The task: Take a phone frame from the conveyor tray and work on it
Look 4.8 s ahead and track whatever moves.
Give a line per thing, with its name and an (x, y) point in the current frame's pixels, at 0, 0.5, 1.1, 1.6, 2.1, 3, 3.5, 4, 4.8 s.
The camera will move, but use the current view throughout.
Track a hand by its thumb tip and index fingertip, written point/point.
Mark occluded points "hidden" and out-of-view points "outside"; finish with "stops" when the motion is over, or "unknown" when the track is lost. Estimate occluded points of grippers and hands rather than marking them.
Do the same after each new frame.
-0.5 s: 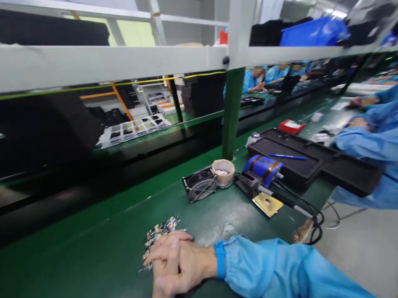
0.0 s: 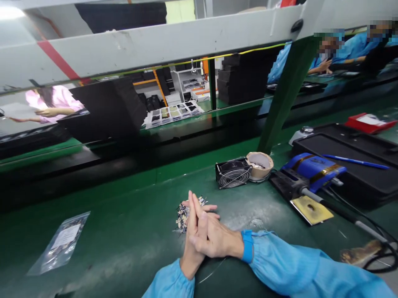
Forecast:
left hand: (203, 210)/(190, 193) (203, 208)/(197, 191) (204, 209)/(195, 192) (205, 212)/(197, 192) (210, 216)/(200, 193) (211, 217)/(202, 194) (210, 218)/(201, 194) (210, 219)/(200, 194) (218, 221)/(205, 193)
right hand: (190, 244)/(189, 195) (191, 238)/(192, 194) (193, 238)/(193, 193) (192, 233)/(194, 193) (196, 230)/(200, 194) (196, 229)/(202, 194) stops

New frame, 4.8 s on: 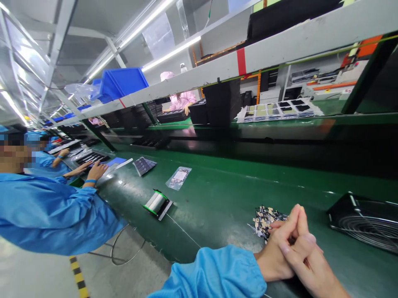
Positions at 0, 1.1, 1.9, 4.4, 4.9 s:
left hand: (328, 252)/(300, 207) (334, 255)/(296, 208) (335, 259)/(298, 210) (340, 263)/(299, 209) (339, 262)/(300, 210)

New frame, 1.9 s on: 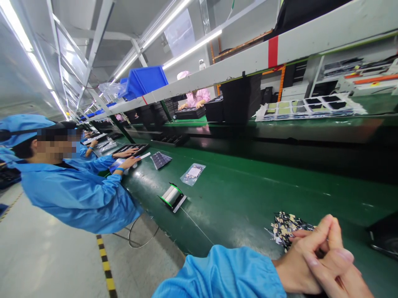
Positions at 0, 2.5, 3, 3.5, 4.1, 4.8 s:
left hand: (375, 281)/(326, 219) (383, 287)/(327, 219) (381, 285)/(328, 220) (380, 285)/(330, 220) (381, 286)/(330, 221) (379, 283)/(327, 219)

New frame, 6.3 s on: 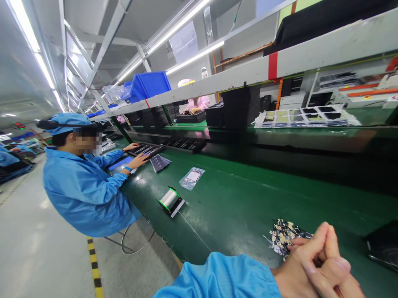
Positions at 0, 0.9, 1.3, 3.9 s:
right hand: (303, 254)/(318, 224) (303, 253)/(319, 223) (303, 254)/(319, 225) (279, 236)/(285, 203)

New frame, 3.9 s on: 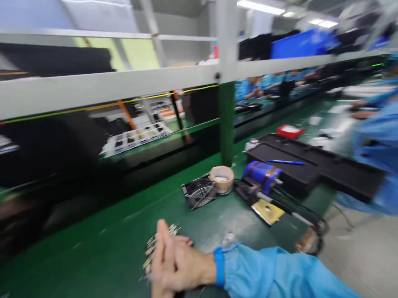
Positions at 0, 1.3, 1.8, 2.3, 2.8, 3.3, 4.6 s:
black and silver phone frame: hidden (19, 238) (20, 231) (51, 238) (154, 248) (152, 239) (154, 237)

